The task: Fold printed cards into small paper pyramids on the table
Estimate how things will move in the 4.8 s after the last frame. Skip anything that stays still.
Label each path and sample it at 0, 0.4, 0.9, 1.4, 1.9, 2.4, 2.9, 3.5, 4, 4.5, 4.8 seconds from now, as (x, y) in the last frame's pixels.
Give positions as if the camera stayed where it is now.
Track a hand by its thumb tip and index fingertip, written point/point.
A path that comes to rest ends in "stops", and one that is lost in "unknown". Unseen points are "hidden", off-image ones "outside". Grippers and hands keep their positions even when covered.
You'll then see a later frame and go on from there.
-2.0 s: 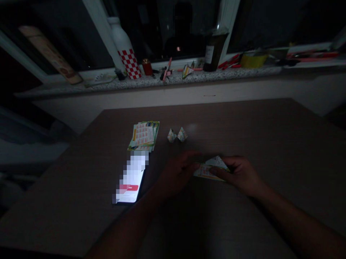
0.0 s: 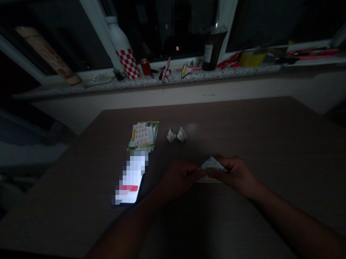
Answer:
triangular folded printed card: (211, 170) (212, 169) (214, 167) (212, 169) (211, 171) (216, 177) (215, 184) (212, 183) (210, 182) (213, 178) (217, 183)
left hand: (206, 171)/(198, 185) (202, 168)/(201, 181) (195, 161)/(195, 166) (196, 168)/(197, 171) (196, 172)/(196, 175) (201, 179)/(202, 174) (205, 182)/(205, 183) (208, 187)/(207, 189) (198, 180)/(199, 182) (203, 175)/(203, 176) (200, 168)/(199, 170)
right hand: (208, 172)/(206, 175) (208, 171)/(207, 174) (210, 168)/(206, 168) (207, 171)/(205, 172) (205, 175)/(205, 178) (210, 179)/(208, 180) (212, 185)/(209, 184) (212, 188)/(211, 189) (216, 182)/(216, 184) (211, 172)/(209, 171) (219, 164)/(211, 161)

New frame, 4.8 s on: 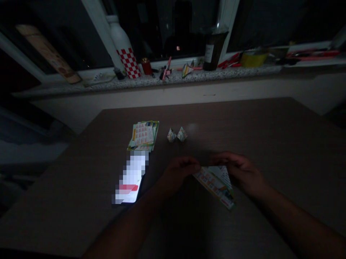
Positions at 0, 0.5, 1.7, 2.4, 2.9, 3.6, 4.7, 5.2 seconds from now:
triangular folded printed card: (217, 183) (205, 167) (199, 170) (198, 168) (198, 166) stops
left hand: (201, 168)/(199, 169) (196, 168)/(199, 163) (189, 175)/(192, 169) (192, 177)/(192, 170) (196, 170)/(194, 167) (194, 166)/(193, 167) stops
right hand: (220, 165)/(211, 161) (214, 167)/(208, 167) (209, 180)/(204, 175) (211, 175)/(205, 174) (205, 171)/(201, 167) (206, 168)/(201, 168) (201, 170)/(199, 164) (212, 172)/(207, 169)

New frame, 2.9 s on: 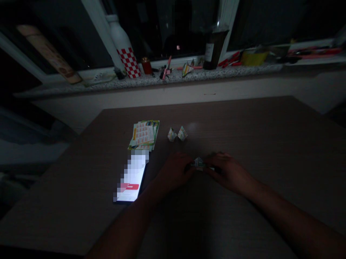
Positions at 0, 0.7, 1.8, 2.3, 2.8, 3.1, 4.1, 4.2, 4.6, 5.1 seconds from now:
triangular folded printed card: (198, 165) (199, 165) (201, 164) (201, 165) (201, 164) (202, 164) (204, 158) (204, 157) (204, 158) (207, 155)
left hand: (196, 169)/(195, 166) (195, 165)/(193, 166) (195, 165)/(193, 166) (195, 165)/(193, 165) (196, 165)/(194, 165) (197, 167)/(194, 167) (200, 162)/(195, 162) (201, 163)/(195, 159) (205, 164)/(194, 158) (199, 162)/(187, 153)
right hand: (206, 170)/(201, 166) (206, 167)/(201, 167) (202, 169)/(200, 163) (213, 171)/(207, 168) (208, 170)/(203, 160) (204, 169)/(201, 161) (206, 165)/(208, 156) (206, 164)/(209, 156) (207, 164)/(210, 157) (211, 161)/(217, 154)

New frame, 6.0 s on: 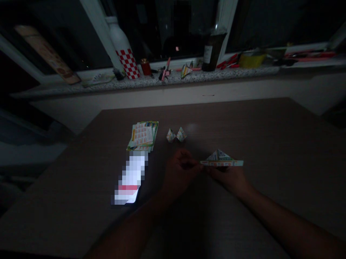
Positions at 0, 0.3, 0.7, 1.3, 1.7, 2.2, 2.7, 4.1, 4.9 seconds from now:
triangular folded printed card: (220, 159) (221, 161) (225, 161) (213, 158) (204, 164) (195, 163) (205, 166) (203, 170) (199, 169)
left hand: (202, 166)/(192, 159) (203, 168)/(195, 162) (205, 170)/(195, 163) (196, 168)/(186, 163) (206, 171)/(203, 167) (200, 168)/(195, 172) (200, 169)/(199, 160) (199, 168)/(197, 164) (203, 172)/(203, 177)
right hand: (205, 168)/(208, 167) (205, 168)/(209, 170) (208, 169)/(212, 172) (216, 163)/(219, 163) (207, 171)/(209, 170) (215, 161)/(217, 162) (210, 172)/(210, 171) (213, 170)/(214, 172) (211, 175)/(208, 171)

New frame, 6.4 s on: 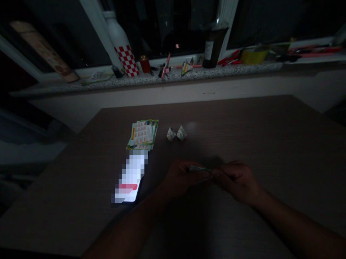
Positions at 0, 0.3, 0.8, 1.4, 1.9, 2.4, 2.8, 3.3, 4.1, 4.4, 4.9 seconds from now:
triangular folded printed card: (199, 170) (197, 171) (207, 174) (211, 177) (210, 180) (212, 182) (212, 181) (212, 181) (208, 165) (214, 171) (218, 170)
left hand: (212, 174)/(209, 182) (209, 179)/(209, 172) (204, 175)/(205, 175) (207, 178)/(208, 179) (209, 179)/(209, 179) (210, 181)/(210, 180) (211, 182)/(211, 180) (211, 183)/(211, 181) (200, 169)/(197, 164) (205, 175)/(201, 165) (201, 170)/(202, 170)
right hand: (213, 173)/(216, 188) (211, 178)/(226, 193) (217, 179)/(220, 180) (218, 181)/(219, 183) (217, 182)/(219, 184) (218, 183)/(221, 186) (218, 182)/(219, 184) (218, 182)/(219, 185) (223, 169)/(224, 170) (212, 175)/(211, 172) (214, 174)/(212, 172)

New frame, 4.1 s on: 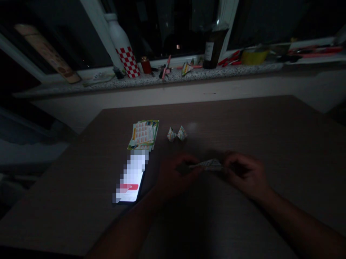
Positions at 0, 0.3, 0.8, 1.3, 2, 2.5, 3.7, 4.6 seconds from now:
triangular folded printed card: (209, 165) (215, 172) (219, 170) (219, 172) (218, 171) (217, 177) hidden (214, 175)
left hand: (201, 169)/(198, 164) (205, 175)/(202, 166) (202, 170)/(202, 170) (206, 173)/(202, 172) (206, 174)/(205, 175) (208, 178)/(207, 177) (208, 182)/(211, 185) (204, 174)/(203, 176)
right hand: (224, 169)/(225, 171) (213, 175)/(211, 172) (215, 174)/(213, 172) (215, 174)/(214, 173) (216, 175)/(213, 173) (217, 178)/(216, 178) (217, 181)/(216, 183) (222, 176)/(220, 172)

